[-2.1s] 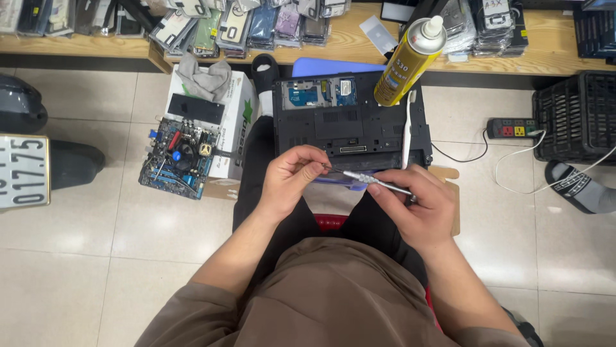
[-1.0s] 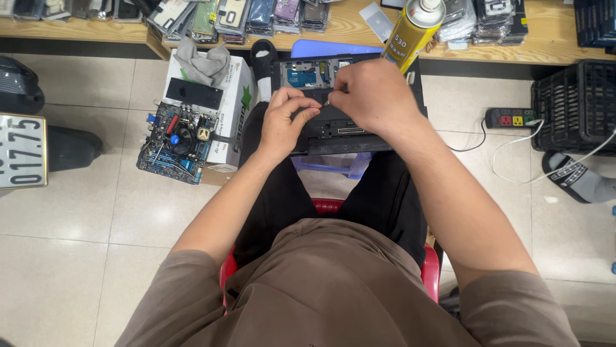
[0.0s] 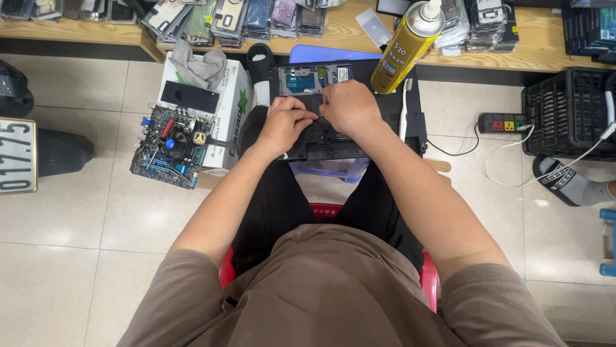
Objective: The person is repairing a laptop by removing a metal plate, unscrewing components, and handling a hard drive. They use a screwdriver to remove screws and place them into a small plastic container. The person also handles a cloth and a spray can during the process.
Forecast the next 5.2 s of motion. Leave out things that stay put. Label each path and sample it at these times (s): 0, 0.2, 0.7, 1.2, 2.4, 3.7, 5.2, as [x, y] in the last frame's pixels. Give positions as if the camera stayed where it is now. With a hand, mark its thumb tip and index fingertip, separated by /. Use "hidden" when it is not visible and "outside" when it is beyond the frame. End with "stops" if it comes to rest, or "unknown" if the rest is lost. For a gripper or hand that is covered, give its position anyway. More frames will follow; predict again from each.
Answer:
right hand: [324, 106]/[326, 105] [325, 105]/[327, 104] [325, 103]/[325, 104] [326, 103]/[326, 105] [327, 105]/[331, 109] [324, 112]/[328, 111] [323, 106]/[339, 109]

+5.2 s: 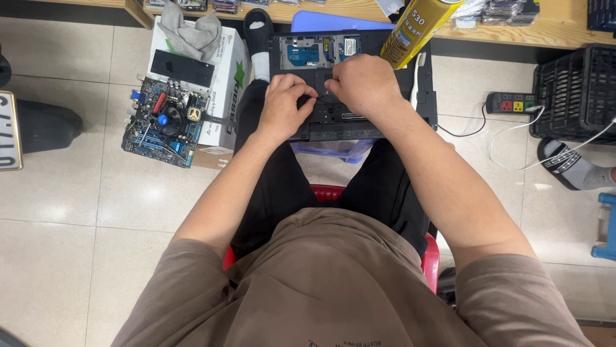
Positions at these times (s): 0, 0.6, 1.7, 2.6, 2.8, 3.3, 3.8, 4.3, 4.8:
right hand: [327, 82]/[344, 86] [333, 79]/[347, 87] [331, 85]/[345, 91] [332, 84]/[346, 92] [329, 87]/[343, 90] [328, 86]/[342, 89] [330, 83]/[344, 90] [336, 86]/[348, 94] [343, 88]/[347, 91]

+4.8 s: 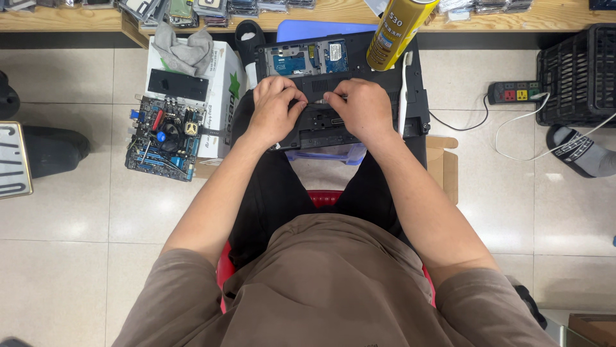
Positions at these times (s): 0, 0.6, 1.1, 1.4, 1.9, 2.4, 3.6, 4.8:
right hand: [330, 94]/[334, 97] [331, 97]/[335, 100] [331, 98]/[335, 101] [330, 102]/[334, 104] [330, 102]/[335, 104] [330, 98]/[336, 99] [313, 98]/[319, 96] [317, 91]/[321, 96]

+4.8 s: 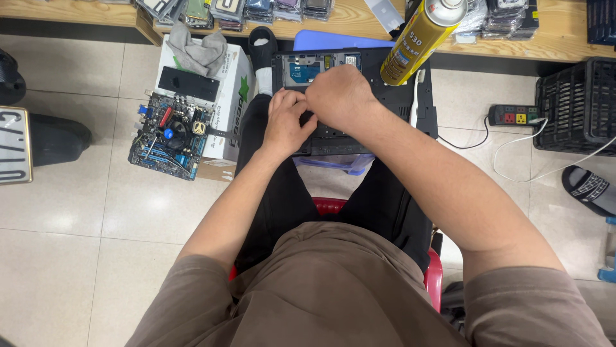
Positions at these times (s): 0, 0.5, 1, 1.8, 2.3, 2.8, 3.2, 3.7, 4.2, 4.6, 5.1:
right hand: [330, 101]/[333, 106] [338, 99]/[340, 111] [331, 100]/[329, 104] [329, 100]/[323, 95] [322, 101]/[313, 92] [318, 104]/[312, 88] [319, 104]/[312, 88] [319, 106]/[305, 89] [322, 103]/[305, 81] [323, 103]/[304, 85] [333, 99]/[333, 109]

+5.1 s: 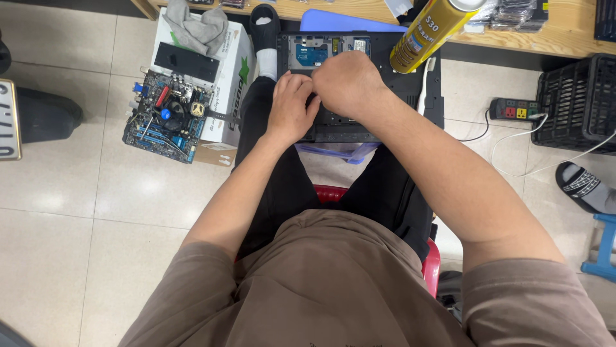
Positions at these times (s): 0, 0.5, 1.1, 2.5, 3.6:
small silver screwdriver: hidden [344, 105] [401, 189] [399, 184] [399, 182]
left hand: [317, 96]/[315, 93] [319, 96]/[319, 92] [351, 118]/[333, 91] [172, 27]/[176, 13] [245, 94]/[247, 107]
right hand: [340, 82]/[341, 93] [349, 110]/[358, 105] [387, 188]/[389, 186] [385, 181]/[383, 185] [387, 182]/[383, 184]

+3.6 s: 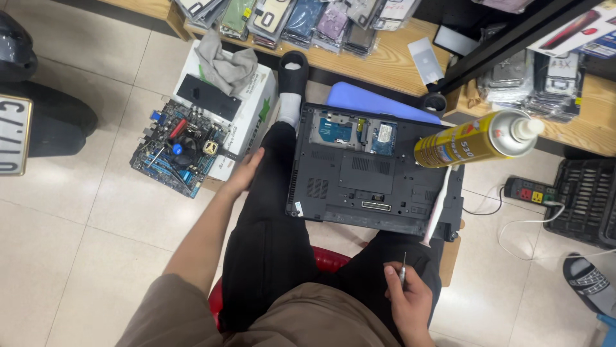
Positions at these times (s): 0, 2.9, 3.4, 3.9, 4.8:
black laptop cover plate: [209, 97] [219, 104] [222, 104] [219, 101] [264, 175]
clear plastic hinged container: hidden [224, 99] [228, 99] [226, 94] [266, 144]
left hand: [261, 147]/[261, 153] [218, 99]/[191, 83] [221, 101]/[197, 88] [216, 96]/[202, 85] [238, 162]/[217, 153]

